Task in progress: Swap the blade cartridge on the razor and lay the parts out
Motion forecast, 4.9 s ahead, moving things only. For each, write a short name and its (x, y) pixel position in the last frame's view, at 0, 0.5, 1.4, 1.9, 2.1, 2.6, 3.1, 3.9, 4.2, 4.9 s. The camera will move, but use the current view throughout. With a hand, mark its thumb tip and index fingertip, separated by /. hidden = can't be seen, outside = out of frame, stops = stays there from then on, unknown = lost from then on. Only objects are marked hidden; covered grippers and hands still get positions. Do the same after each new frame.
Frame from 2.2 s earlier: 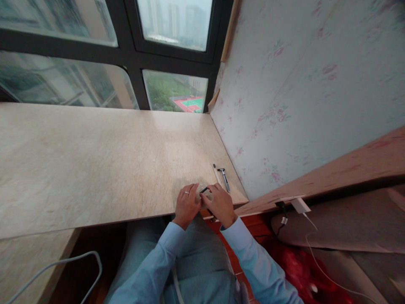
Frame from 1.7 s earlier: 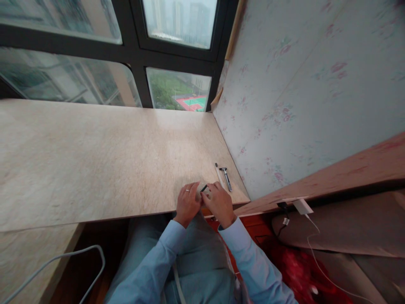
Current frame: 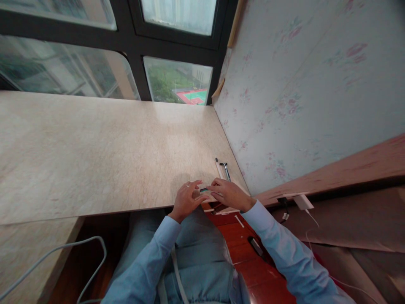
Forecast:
right hand: (212, 194)/(206, 191) (209, 196)/(202, 191) (210, 191)/(206, 184) (207, 191)/(201, 191) (205, 190)/(202, 192) (205, 189)/(204, 190) (206, 188)/(203, 190) (205, 187)/(206, 180) stops

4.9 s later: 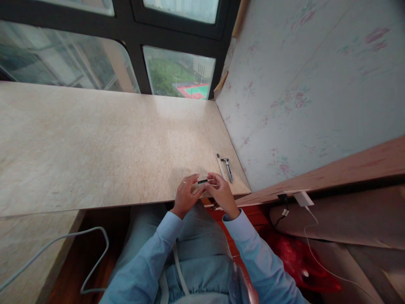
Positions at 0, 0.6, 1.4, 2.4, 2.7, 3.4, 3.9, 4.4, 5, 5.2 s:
blade cartridge in clear case: (202, 182) (203, 180) (237, 170) stops
left hand: (204, 187)/(199, 175) (198, 186)/(198, 175) (205, 189)/(201, 179) (201, 188)/(202, 183) (201, 188)/(202, 185) (171, 188)/(179, 188) (146, 187)/(149, 190) (147, 189)/(149, 193) (146, 189)/(146, 193) (144, 188)/(145, 192)
right hand: (206, 183)/(207, 175) (200, 182)/(203, 173) (234, 171)/(237, 167) (234, 170)/(238, 168) (230, 175)/(234, 169) (193, 187)/(187, 192) (184, 184)/(180, 190) stops

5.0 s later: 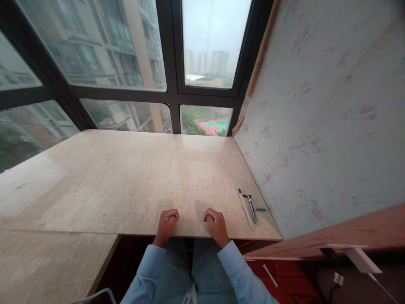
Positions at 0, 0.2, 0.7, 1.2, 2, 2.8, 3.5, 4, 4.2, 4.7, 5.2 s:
silver and black razor: (252, 208) (252, 208) (252, 208) (252, 208) (252, 208) (253, 204) (252, 204) (238, 210) (233, 213) (220, 219) (204, 213)
left hand: (174, 220)/(174, 223) (173, 219)/(173, 222) (173, 217)/(174, 221) (173, 217)/(174, 220) (173, 217)/(175, 219) (173, 217)/(175, 219) (172, 217)/(176, 219) (172, 218)/(175, 219) (172, 218)/(175, 219) (171, 218)/(175, 219) (193, 208)/(195, 208)
right hand: (209, 219)/(205, 224) (209, 218)/(205, 223) (209, 217)/(205, 222) (208, 216)/(204, 221) (208, 217)/(204, 222) (254, 211)/(250, 203) (254, 209)/(255, 210) (240, 214)/(242, 218) (234, 214)/(236, 223) (220, 220)/(220, 226) (204, 213)/(205, 221)

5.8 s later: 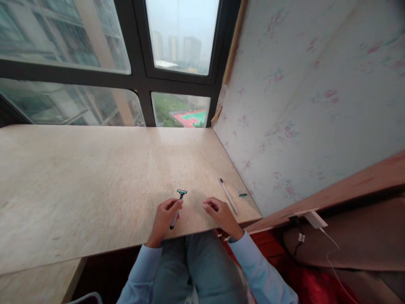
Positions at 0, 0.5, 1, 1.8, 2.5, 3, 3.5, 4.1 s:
blade cartridge in clear case: (243, 195) (242, 195) (243, 196) (126, 208) (122, 208) stops
silver and black razor: (178, 209) (154, 200) (141, 201) stops
white toothbrush with dark bristles: (228, 195) (228, 195) (228, 195) (228, 195) (228, 195) (229, 196) (184, 198) (158, 204)
left hand: (182, 200)/(182, 206) (159, 198)/(153, 201) (146, 197)/(140, 201) (101, 207)/(105, 210) (97, 209)/(102, 212) (99, 209)/(100, 212) unknown
right hand: (205, 205)/(203, 205) (249, 202)/(236, 186) (250, 198)/(239, 191) (129, 211)/(130, 206) (139, 205)/(138, 196) (230, 198)/(230, 199) (190, 201)/(188, 202) (156, 203)/(159, 203)

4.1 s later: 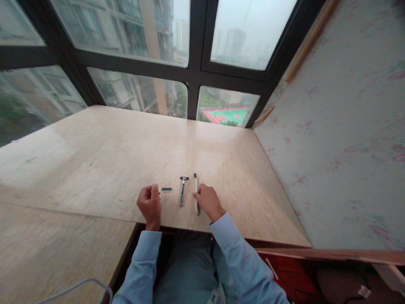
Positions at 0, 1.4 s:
left hand: (155, 185)/(156, 189) (171, 192)/(161, 184)
right hand: (195, 193)/(197, 194) (227, 202)/(225, 207)

